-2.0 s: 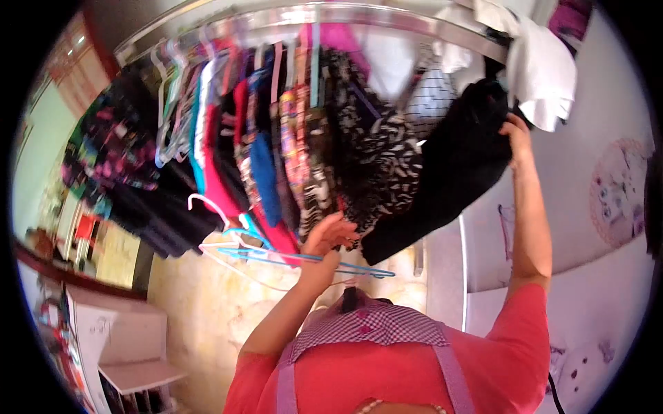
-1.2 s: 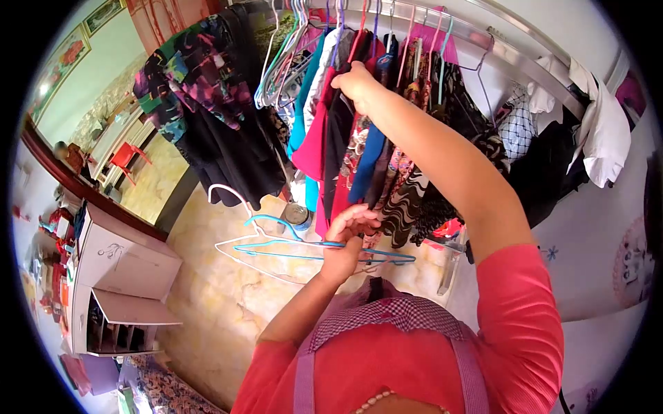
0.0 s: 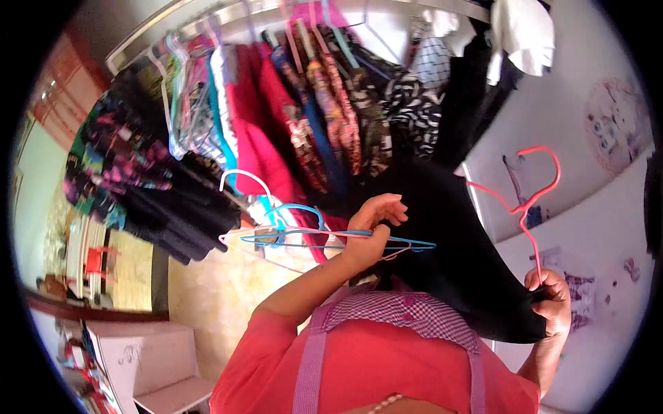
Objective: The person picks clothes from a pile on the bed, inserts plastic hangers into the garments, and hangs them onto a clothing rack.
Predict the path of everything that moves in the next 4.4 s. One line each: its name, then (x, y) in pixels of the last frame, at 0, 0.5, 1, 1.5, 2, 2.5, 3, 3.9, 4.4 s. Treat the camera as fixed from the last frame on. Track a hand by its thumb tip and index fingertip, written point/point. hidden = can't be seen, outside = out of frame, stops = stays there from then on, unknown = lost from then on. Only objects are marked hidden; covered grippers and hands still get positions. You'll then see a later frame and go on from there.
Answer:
pink and blue empty hangers: (311, 240) (378, 145) (348, 155) (326, 160) (329, 157) (330, 159) (327, 187) (276, 334) (257, 335)
black top on red hanger: (456, 243) (492, 234) (505, 156) (455, 132) (491, 134) (482, 106) (471, 117) (498, 151) (498, 151)
red embroidered top on purple hanger: (292, 129) (292, 129) (292, 129) (292, 129) (292, 129) (292, 129) (292, 129) (263, 157) (273, 139)
black and white patterned garment: (406, 114) (403, 105) (378, 98) (359, 74) (360, 79) (358, 86) (350, 92) stops
left hand: (383, 228)/(398, 196) (443, 166)/(446, 120) (404, 162)/(379, 112) (384, 166)/(359, 117) (392, 166)/(372, 115) (392, 170)/(373, 118) (391, 188)/(382, 146) (312, 280)/(308, 257) (287, 287)/(283, 268)
right hand: (536, 312)/(537, 288) (543, 264)/(536, 238) (554, 174)/(535, 133) (489, 117)/(476, 89) (513, 106)/(499, 78) (499, 74)/(488, 57) (502, 84)/(494, 68) (219, 80)/(230, 70) (240, 72)/(233, 58)

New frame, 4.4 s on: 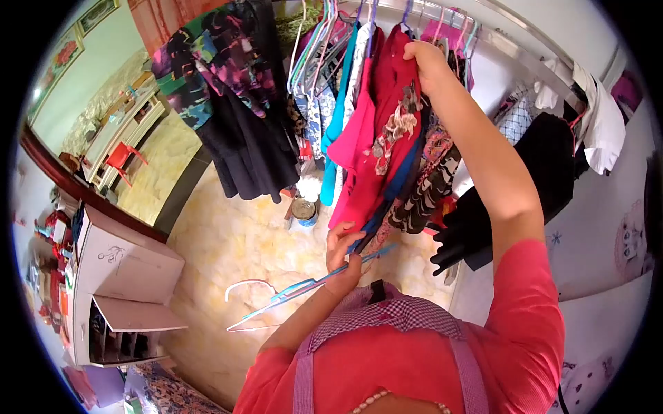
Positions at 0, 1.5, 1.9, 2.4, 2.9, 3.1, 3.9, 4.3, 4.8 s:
pink and blue empty hangers: (298, 290) (377, 245) (389, 243) (371, 245) (365, 242) (368, 246) (428, 403) outside hidden
red embroidered top on purple hanger: (392, 124) (530, 184) (530, 177) (522, 192) outside stops
left hand: (352, 255)/(362, 236) (430, 245)/(451, 235) (443, 237)/(459, 231) (433, 246)/(453, 237) (425, 254)/(437, 230) (424, 265)/(437, 238) outside outside outside
right hand: (402, 55)/(397, 41) (569, 148)/(571, 146) (568, 141)/(567, 135) (560, 148)/(558, 140) (522, 200)/(521, 181) (440, 276)/(434, 268) outside outside outside

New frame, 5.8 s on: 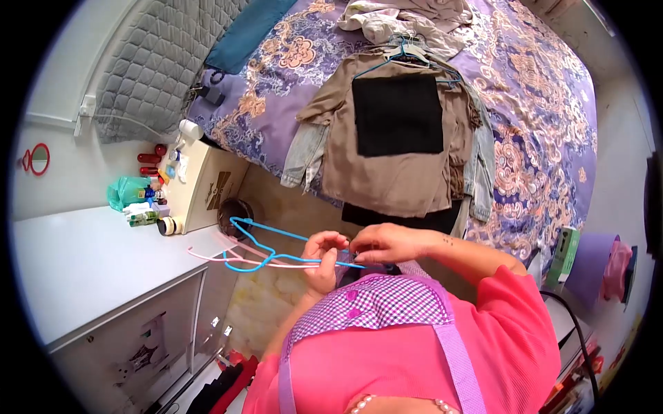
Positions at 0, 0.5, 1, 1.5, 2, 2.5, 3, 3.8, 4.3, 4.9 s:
pink and blue empty hangers: (271, 253) (309, 206) (307, 204) (309, 210) (279, 254) (253, 393) outside outside outside outside
black cloth on blue hanger: (398, 114) (396, 116) (396, 116) (398, 112) (375, 107) (193, 345) outside outside outside outside
left hand: (334, 250)/(333, 234) (362, 211)/(367, 200) (361, 207)/(366, 198) (359, 215)/(365, 205) (339, 250)/(345, 236) (279, 379)/(275, 373) outside outside outside outside
right hand: (362, 262)/(356, 251) (444, 74)/(444, 68) (448, 75)/(446, 70) (441, 81)/(444, 81) (445, 110)/(447, 107) (258, 348)/(260, 340) outside outside outside outside

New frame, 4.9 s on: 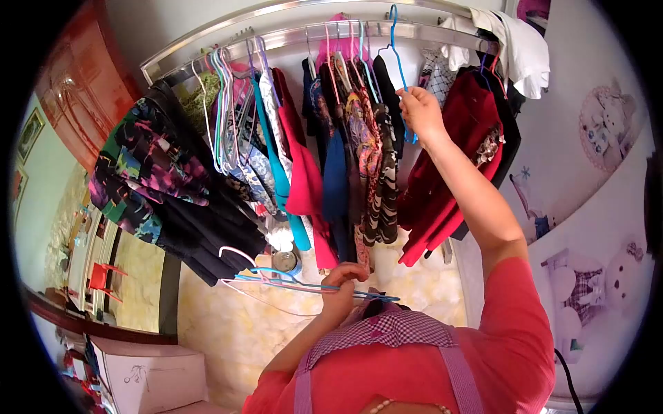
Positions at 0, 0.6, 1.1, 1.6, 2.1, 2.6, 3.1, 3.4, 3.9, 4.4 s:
pink and blue empty hangers: (290, 285) (320, 281) (353, 293) (350, 301) (333, 306) (335, 293) (350, 309) (370, 318) (463, 401) outside
black cloth on blue hanger: (390, 103) (385, 104) (381, 120) (367, 127) (371, 124) (373, 125) (378, 129) (378, 123) stops
left hand: (351, 285)/(361, 272) (372, 274)/(380, 261) (405, 289)/(412, 274) (397, 291)/(405, 275) (378, 291)/(383, 275) (385, 285)/(391, 270) (397, 301)/(403, 286) (415, 316)/(427, 303) outside outside
right hand: (402, 92)/(397, 95) (397, 101)/(389, 108) (410, 165)/(410, 155) (375, 167)/(368, 167) (376, 153)/(370, 153) (375, 157)/(369, 159) (379, 173)/(374, 175) (419, 255)/(421, 261) outside outside

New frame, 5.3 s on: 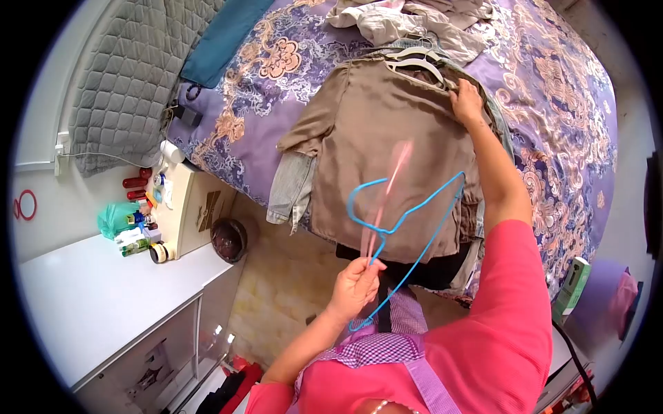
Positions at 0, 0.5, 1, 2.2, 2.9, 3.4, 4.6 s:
pink and blue empty hangers: (394, 228) (277, 258) (212, 362) outside outside outside outside
beige top on white hanger: (392, 155) (385, 160) (366, 225) outside outside outside outside
left hand: (373, 268)/(383, 268) (306, 316)/(313, 326) (245, 390)/(254, 386) outside outside outside outside
right hand: (452, 92)/(461, 80) (456, 118)/(454, 108) (412, 231)/(403, 215) outside outside outside outside

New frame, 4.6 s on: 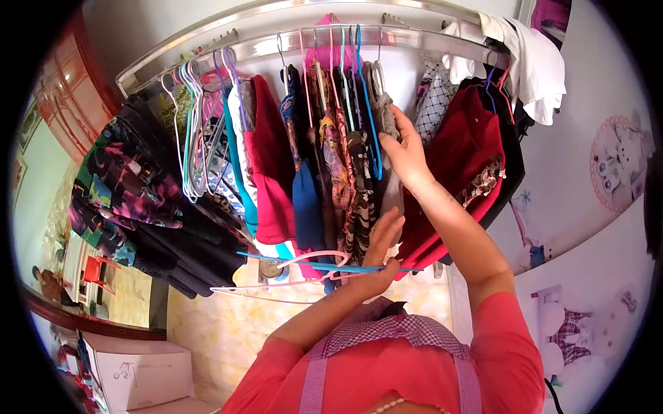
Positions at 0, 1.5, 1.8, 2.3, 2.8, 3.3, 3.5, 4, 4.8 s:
pink and blue empty hangers: (316, 273) (410, 383) (468, 397) outside hidden hidden hidden hidden hidden
beige top on white hanger: (387, 145) (375, 170) stops
left hand: (392, 259)/(403, 220) (452, 382)/(463, 363) outside/(473, 411) outside unknown
right hand: (383, 135)/(390, 109) (453, 397)/(442, 397) outside outside unknown

